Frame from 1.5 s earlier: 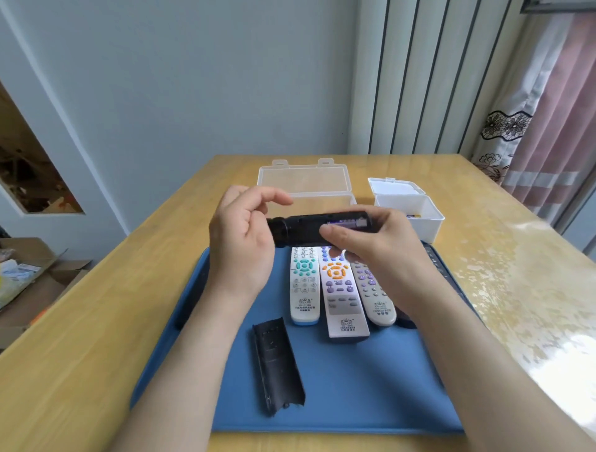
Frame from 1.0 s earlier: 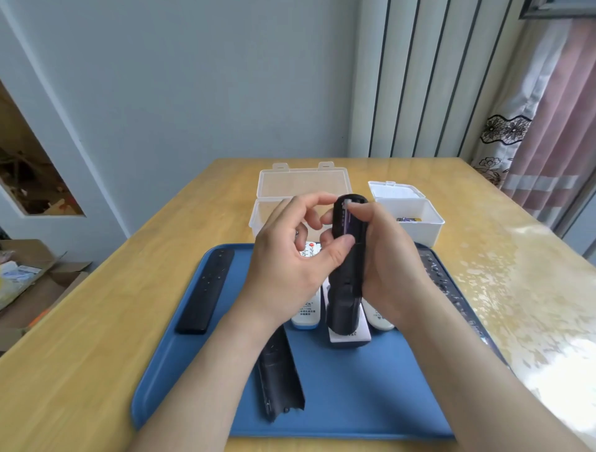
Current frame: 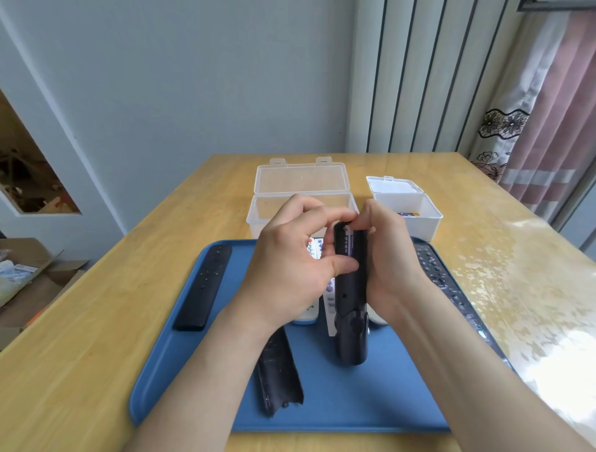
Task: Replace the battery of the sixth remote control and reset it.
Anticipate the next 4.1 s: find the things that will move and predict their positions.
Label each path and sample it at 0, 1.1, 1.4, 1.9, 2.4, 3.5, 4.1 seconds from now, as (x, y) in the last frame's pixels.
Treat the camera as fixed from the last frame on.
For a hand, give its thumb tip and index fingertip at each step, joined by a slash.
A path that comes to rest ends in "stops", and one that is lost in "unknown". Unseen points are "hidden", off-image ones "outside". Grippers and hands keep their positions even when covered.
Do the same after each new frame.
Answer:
rounded black remote control: (351, 291) (381, 267) (439, 218) (433, 224) (349, 212) (378, 236) (375, 241)
purple battery: (349, 242) (385, 175) (392, 164) hidden hidden hidden hidden
purple battery: hidden hidden hidden hidden hidden (322, 188) (338, 196)
left hand: (353, 261)/(354, 209) (340, 193)/(358, 172) (397, 166)/(412, 165) (339, 187)/(354, 188) (333, 221)/(342, 220) (319, 196)/(318, 194) (297, 216)/(301, 218)
right hand: (346, 228)/(338, 235) (335, 204)/(338, 215) (404, 186)/(407, 183) (399, 181)/(393, 182) (357, 222)/(340, 216) (327, 186)/(327, 195) (347, 195)/(347, 193)

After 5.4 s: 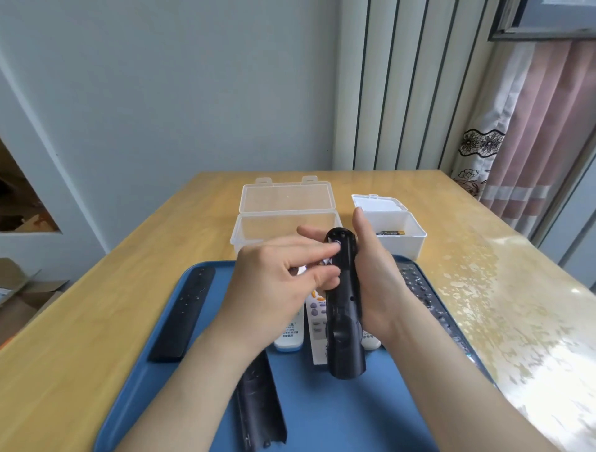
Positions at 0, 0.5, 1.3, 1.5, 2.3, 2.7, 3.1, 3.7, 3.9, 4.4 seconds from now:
rounded black remote control: (344, 302) (342, 299) (317, 308) (307, 289) (318, 283) (317, 277) (310, 287) (315, 288) (322, 285) (336, 282)
long black battery cover: (260, 403) (260, 403) (260, 403) (260, 403) (260, 403) (260, 403) (260, 403) (260, 403) (260, 403) (252, 392)
purple battery: (326, 262) (326, 273) (306, 256) (283, 239) (315, 232) (321, 227) (304, 237) (310, 227) (313, 230) (327, 230)
purple battery: hidden hidden hidden hidden (274, 245) (283, 228) (289, 227) (302, 229) (304, 229) (319, 228)
left hand: (334, 269)/(337, 242) (343, 271)/(349, 244) (307, 257)/(307, 236) (288, 231)/(282, 223) (265, 215)/(284, 194) (281, 223)/(288, 212) (289, 224)/(284, 210) (296, 232)/(299, 219) (294, 238)/(304, 218) (261, 375)/(259, 338)
right hand: (350, 207)/(296, 234) (351, 211)/(302, 231) (304, 215)/(265, 247) (284, 251)/(266, 256) (283, 245)/(288, 241) (281, 248)/(286, 237) (308, 218)/(275, 241) (307, 230)/(291, 251) (304, 236)/(294, 246) (316, 238)/(308, 242)

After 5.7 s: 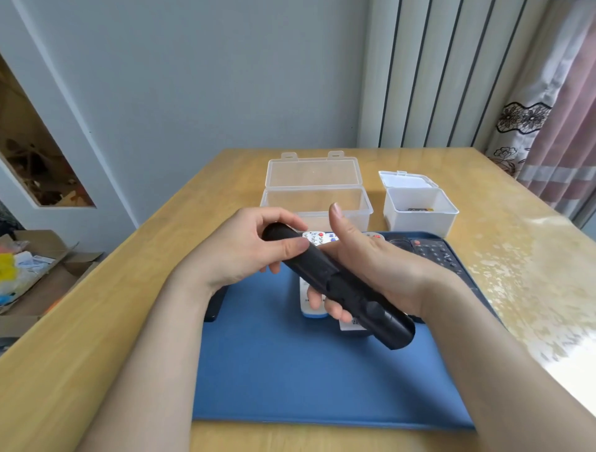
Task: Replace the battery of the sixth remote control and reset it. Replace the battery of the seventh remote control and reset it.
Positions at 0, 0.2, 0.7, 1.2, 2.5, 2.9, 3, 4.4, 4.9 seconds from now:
rounded black remote control: (340, 286) (341, 289) (351, 207) (373, 220) (378, 228) (378, 233) (378, 234) (284, 275) (285, 313)
long black battery cover: (303, 253) (304, 256) (307, 215) (347, 231) (371, 243) (373, 249) (370, 251) hidden hidden
left hand: (308, 241)/(309, 230) (310, 243)/(309, 238) (297, 200)/(290, 208) (338, 212)/(337, 224) (363, 293)/(380, 223) (358, 299)/(380, 229) (356, 301)/(379, 233) (271, 249)/(283, 244) (241, 266)/(236, 242)
right hand: (326, 210)/(308, 295) (323, 210)/(290, 268) (380, 170)/(370, 178) (376, 181)/(361, 211) (404, 172)/(354, 196) (410, 171)/(378, 169) (405, 174)/(375, 176) (273, 289)/(271, 274) (280, 284)/(280, 268)

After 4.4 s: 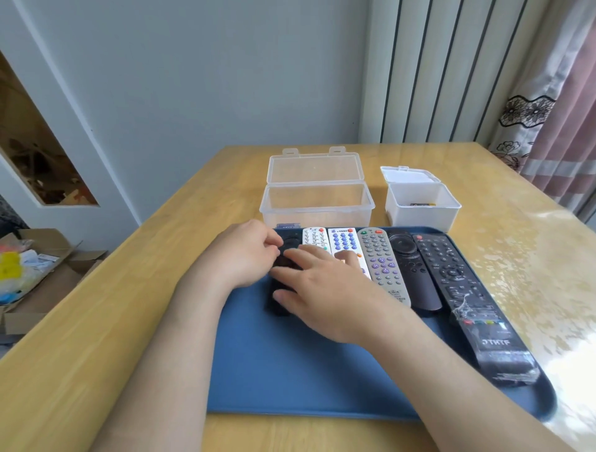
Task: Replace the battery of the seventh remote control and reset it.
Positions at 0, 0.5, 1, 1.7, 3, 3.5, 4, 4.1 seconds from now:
rounded black remote control: (284, 270) (288, 289) stops
flat black remote control: hidden (225, 294) (303, 197) (350, 206) (334, 203) (325, 199) (321, 204) (317, 212)
short black battery cover: hidden hidden (310, 237) (347, 233) (304, 370) stops
purple battery: hidden hidden hidden hidden (335, 237) (329, 241) (308, 208) hidden
purple battery: hidden hidden hidden hidden (344, 238) (338, 240) (341, 242) (335, 229)
left hand: (272, 245)/(283, 240) (241, 262)/(236, 239) (294, 186)/(297, 171) (350, 266)/(358, 207) (343, 251)/(345, 220) (335, 252)/(337, 222) (308, 206)/(312, 175) (278, 192)/(299, 170)
right hand: (273, 285)/(272, 269) (281, 280)/(281, 264) (306, 208)/(281, 230) (350, 194)/(326, 209) (351, 189)/(312, 225) (342, 190)/(306, 219) (323, 217)/(311, 221) (321, 231)/(311, 231)

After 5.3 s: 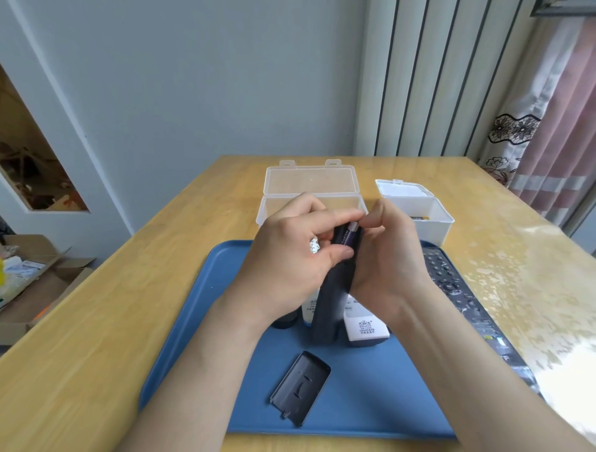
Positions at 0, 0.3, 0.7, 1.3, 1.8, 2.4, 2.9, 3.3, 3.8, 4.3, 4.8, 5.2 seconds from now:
flat black remote control: (334, 284) (316, 288) (400, 252) (452, 226) (339, 202) (337, 210) (382, 222) (371, 260) (361, 294) (362, 296) (359, 295) (355, 306)
purple battery: (349, 233) (326, 224) (306, 213) hidden hidden hidden hidden hidden hidden hidden hidden hidden
purple battery: hidden hidden hidden hidden hidden hidden (292, 200) (319, 215) (322, 235) (362, 235) (363, 244) (345, 246)
purple battery: hidden hidden hidden hidden hidden hidden (284, 203) (315, 223) hidden hidden hidden hidden
left hand: (347, 248)/(363, 203) (329, 231)/(333, 214) (309, 187)/(322, 197) (383, 190)/(407, 182) (327, 209)/(304, 238) (320, 214)/(294, 242) (283, 196)/(290, 189) (310, 208)/(313, 199) (315, 221)/(328, 224) (360, 258)/(369, 238) (365, 261)/(366, 243) (354, 268)/(356, 227)
right hand: (354, 224)/(336, 226) (329, 228)/(302, 223) (383, 189)/(366, 193) (420, 195)/(416, 197) (340, 209)/(329, 214) (334, 222)/(331, 224) (341, 196)/(336, 194) (323, 220)/(325, 224) (327, 233)/(321, 244) (376, 206)/(336, 233) (373, 207)/(336, 243) (356, 202)/(305, 261)

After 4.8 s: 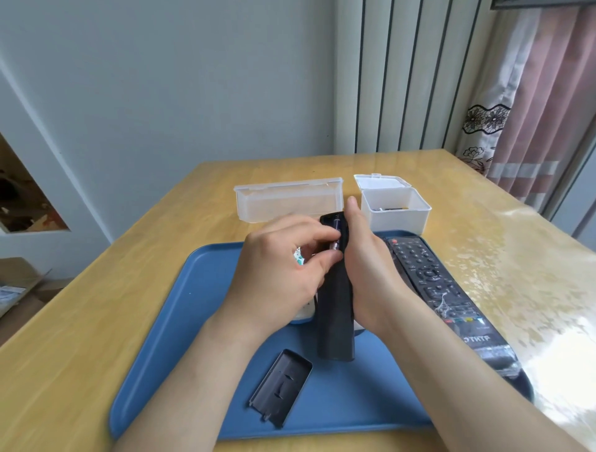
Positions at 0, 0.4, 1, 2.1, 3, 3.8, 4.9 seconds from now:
flat black remote control: (335, 287) (329, 297) (323, 276) (316, 280) (349, 261) (335, 271) (320, 296)
short black battery cover: (280, 388) (280, 388) (280, 388) (280, 388) (280, 388) (301, 227) (282, 242)
purple battery: (335, 234) (316, 237) (307, 222) (306, 229) (345, 207) (333, 220) (301, 263)
purple battery: hidden hidden (258, 258) (290, 221) (335, 208) (322, 219) (293, 269)
left hand: (338, 252)/(338, 233) (327, 259)/(327, 218) (258, 253)/(264, 215) (293, 212)/(283, 202) (304, 364)/(264, 346) (307, 228)/(311, 217) (276, 231)/(291, 210)
right hand: (343, 197)/(307, 235) (323, 191)/(275, 255) (308, 237)/(286, 237) (313, 204)/(276, 242) (337, 212)/(323, 221) (302, 231)/(299, 233) (292, 220)/(270, 275)

